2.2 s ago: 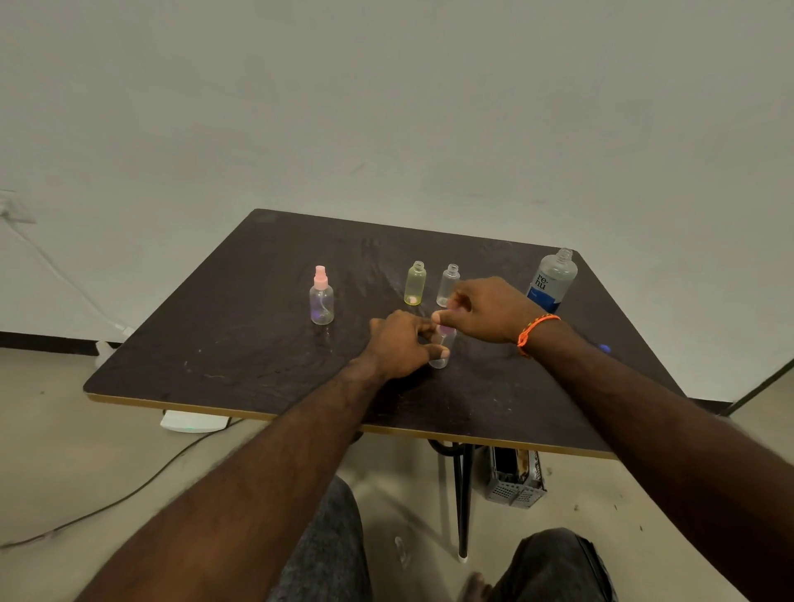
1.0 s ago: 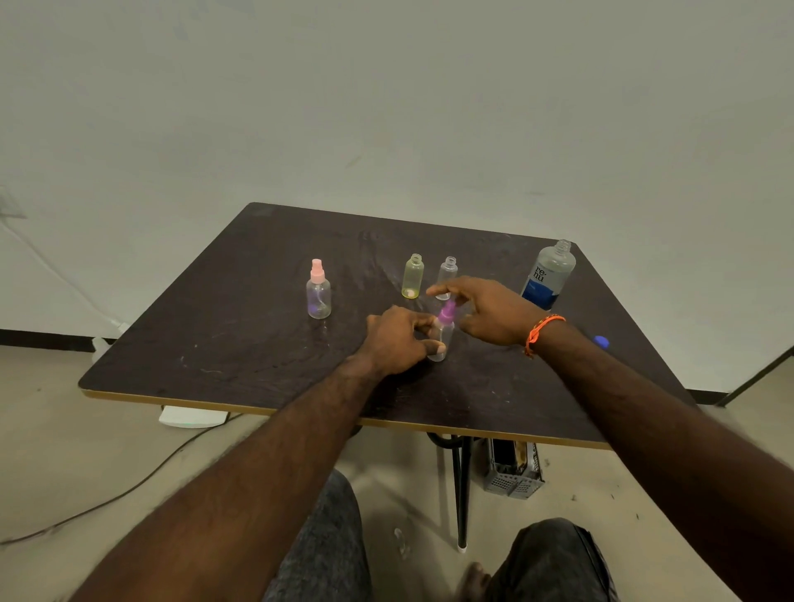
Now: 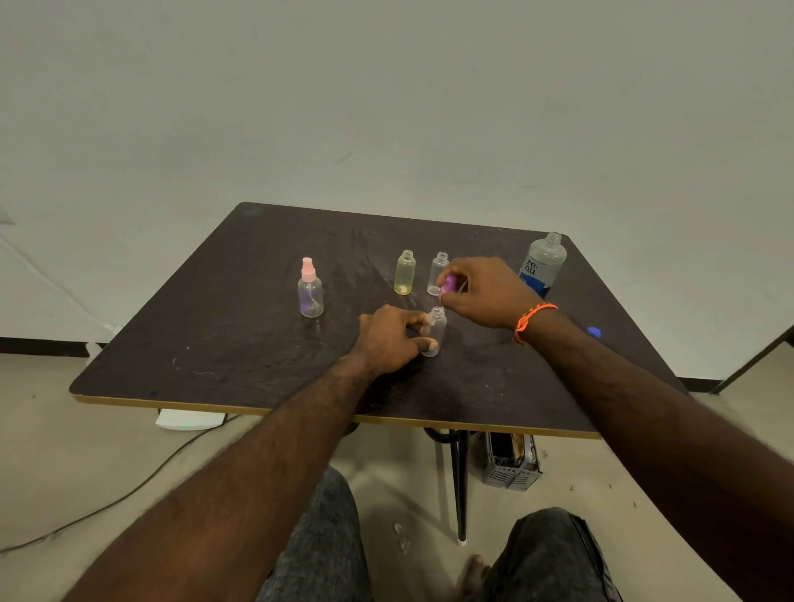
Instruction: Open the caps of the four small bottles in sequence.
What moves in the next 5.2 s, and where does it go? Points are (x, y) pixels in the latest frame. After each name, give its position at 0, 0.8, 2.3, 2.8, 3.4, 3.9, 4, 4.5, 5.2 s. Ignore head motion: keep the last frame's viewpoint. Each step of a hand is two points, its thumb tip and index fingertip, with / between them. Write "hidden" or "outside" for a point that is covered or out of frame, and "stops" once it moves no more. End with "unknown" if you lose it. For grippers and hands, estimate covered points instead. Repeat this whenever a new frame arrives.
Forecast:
slim clear small bottle: (434, 333) (464, 330) (442, 323) (382, 279) (374, 266) stops
purple spray cap: (448, 285) (587, 333) (567, 338) stops
small bottle with purple label: (310, 298) (310, 298) (310, 298) (310, 298) (310, 298) (310, 298) (310, 298) (352, 313) (426, 332)
pink spray cap: (308, 268) (308, 268) (308, 268) (308, 268) (308, 268) (308, 268) (308, 268) (352, 284) (429, 303)
left hand: (433, 339)/(423, 337) (466, 334)/(463, 318) (443, 331)/(436, 322) (385, 289)/(378, 296) (379, 276)/(372, 266) (323, 286)/(290, 263) (321, 293)/(285, 269) (357, 316)/(348, 302) (431, 334)/(422, 324)
right hand: (443, 293)/(442, 284) (580, 323)/(589, 329) (459, 336)/(457, 325) (405, 312)/(391, 290) (407, 310)/(393, 281) (372, 323)/(361, 295) (364, 320)/(352, 288) (370, 316)/(364, 303) (442, 309)/(439, 299)

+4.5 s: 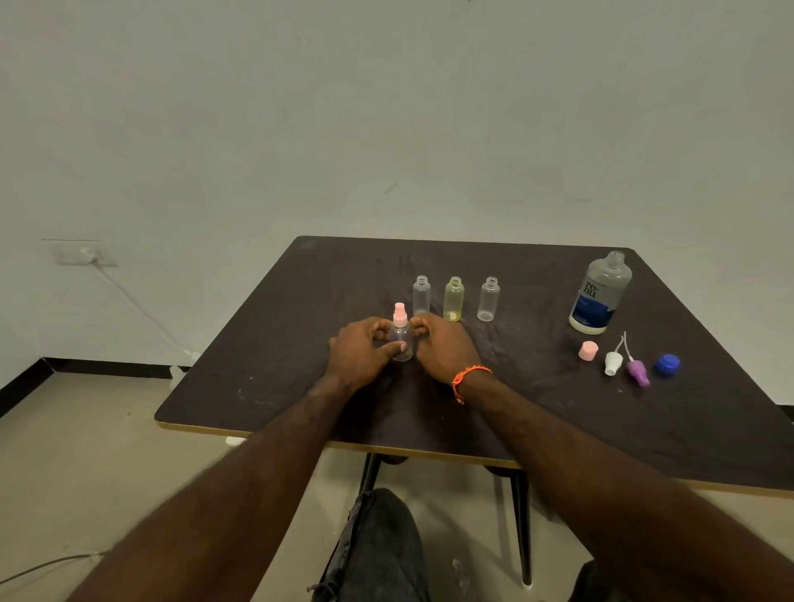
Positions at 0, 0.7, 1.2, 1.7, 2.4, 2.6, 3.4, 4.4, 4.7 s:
small bottle with purple label: (401, 343) (476, 361) stops
pink spray cap: (399, 314) (478, 332) stops
left hand: (406, 345)/(396, 331) (481, 363)/(472, 353) (481, 361)/(471, 355) (483, 361)/(471, 347) (483, 362)/(472, 347) (479, 363)/(472, 354) (483, 363)/(471, 346) stops
right hand: (418, 345)/(412, 332) (492, 338)/(488, 328) (474, 330)/(480, 332) (470, 337)/(486, 339) (470, 327)/(485, 329) (468, 352)/(459, 330) (469, 326)/(492, 328) (469, 336)/(476, 316) (480, 326)/(480, 326)

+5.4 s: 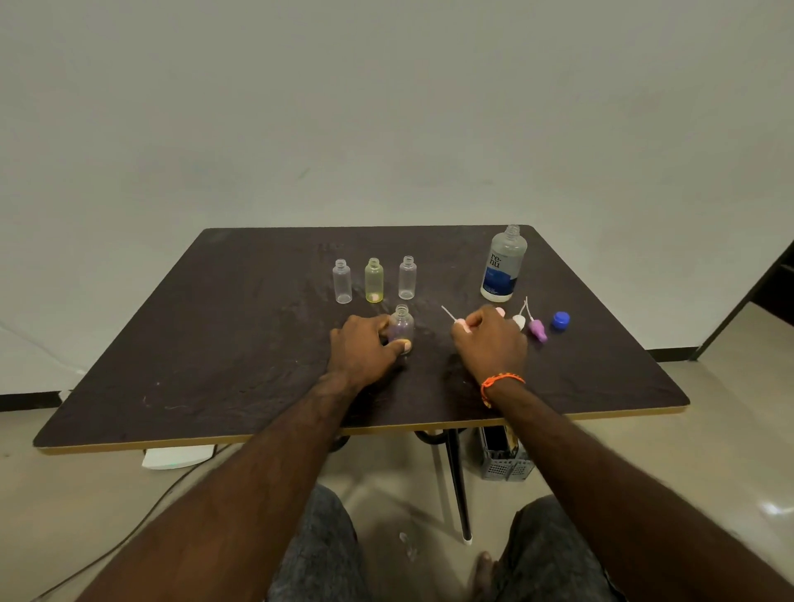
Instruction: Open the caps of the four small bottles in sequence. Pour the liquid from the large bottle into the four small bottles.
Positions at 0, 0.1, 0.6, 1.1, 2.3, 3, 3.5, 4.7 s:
small bottle with purple label: (401, 330) (404, 328) (411, 327) (412, 326) (337, 326) stops
pink spray cap: (463, 325) (476, 324) (511, 321) hidden (499, 329) stops
large bottle with blue label: (502, 266) (502, 266) (502, 266) (502, 266) (502, 266) (502, 263) (479, 268) (430, 317)
left hand: (408, 338)/(395, 333) (411, 336)/(399, 333) (417, 336)/(410, 324) (415, 333)/(409, 322) (405, 291)/(367, 243) (518, 259)/(498, 240) (490, 269)/(473, 246) (370, 313)/(337, 278)
right hand: (460, 321)/(465, 327) (478, 315)/(486, 322) (502, 311)/(522, 314) (501, 312)/(515, 320) (451, 303)/(443, 290) (508, 276)/(516, 248) (478, 276)/(485, 245) (419, 333)/(437, 289)

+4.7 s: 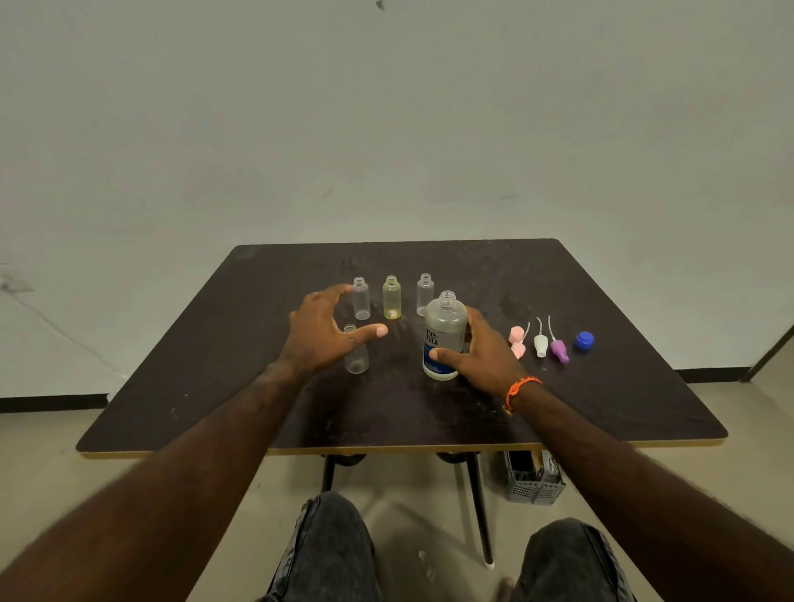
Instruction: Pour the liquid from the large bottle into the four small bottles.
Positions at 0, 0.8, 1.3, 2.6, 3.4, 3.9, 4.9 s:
large bottle with blue label: (444, 336) (436, 335) (420, 332) stops
left hand: (384, 333)/(354, 296) (371, 354)/(354, 328) (371, 351)/(360, 323) (374, 357)/(366, 325) stops
right hand: (433, 353)/(452, 308) (418, 345)/(441, 304) (416, 355)/(419, 304) (425, 353)/(414, 301) stops

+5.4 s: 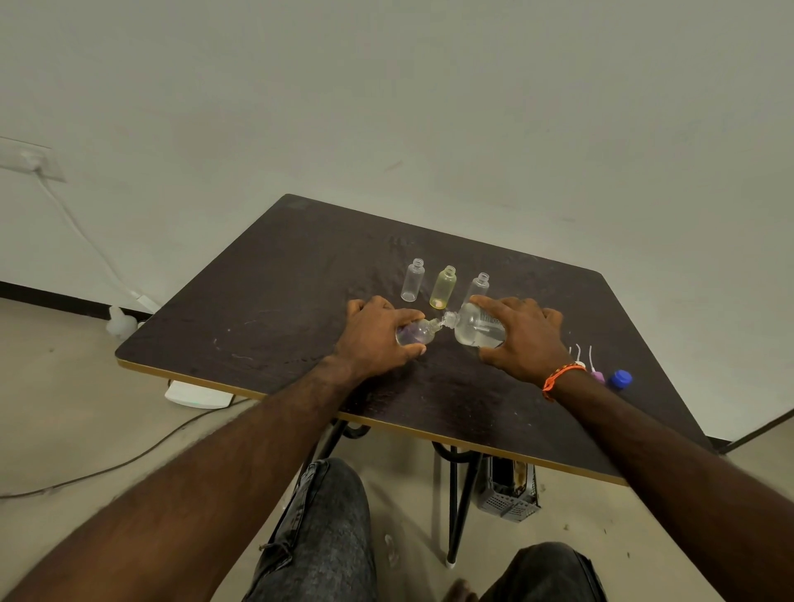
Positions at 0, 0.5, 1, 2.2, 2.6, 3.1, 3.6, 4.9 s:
slim clear small bottle: (413, 281) (413, 281) (413, 281) (413, 281) (413, 281) (413, 281) (413, 281) (420, 320)
small bottle with purple label: (418, 333) (416, 332) (411, 329) (399, 326) (378, 302) (368, 272) hidden (370, 272)
large bottle with blue label: (479, 326) (475, 328) (470, 328) (495, 329) stops
left hand: (423, 342)/(419, 306) (423, 343)/(418, 306) (417, 340)/(410, 306) (407, 330)/(394, 303) (383, 304)/(373, 277) (371, 280)/(363, 257) (408, 272)/(405, 240) (428, 328)/(421, 305)
right hand: (477, 345)/(478, 291) (475, 349)/(474, 295) (464, 347)/(469, 300) (441, 378)/(438, 352) (392, 339)/(394, 301) (377, 308)/(381, 274) (410, 324)/(403, 311) (477, 339)/(511, 299)

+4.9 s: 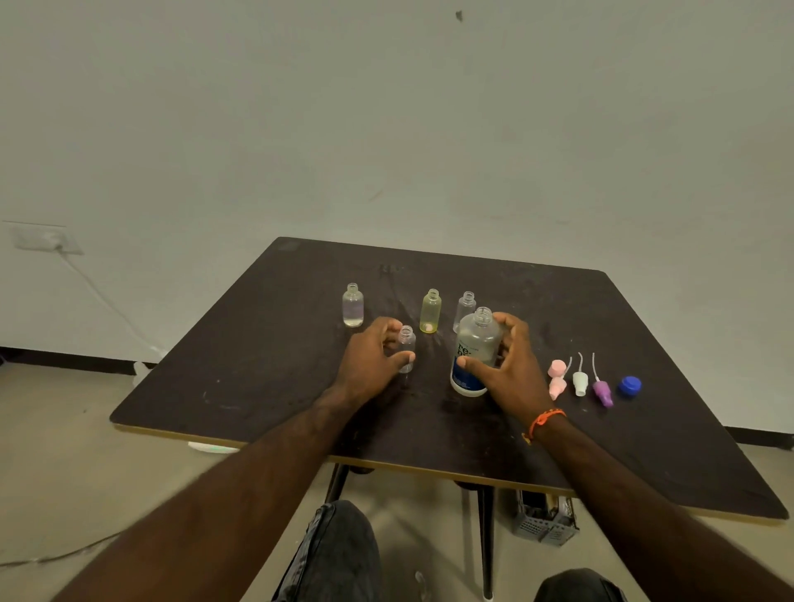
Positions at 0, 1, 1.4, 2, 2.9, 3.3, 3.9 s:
right hand: (459, 364)/(491, 319) (466, 373)/(456, 319) (468, 370)/(456, 319) (469, 368)/(456, 316) (467, 366)/(454, 315) (464, 368)/(454, 315) (461, 362)/(486, 313)

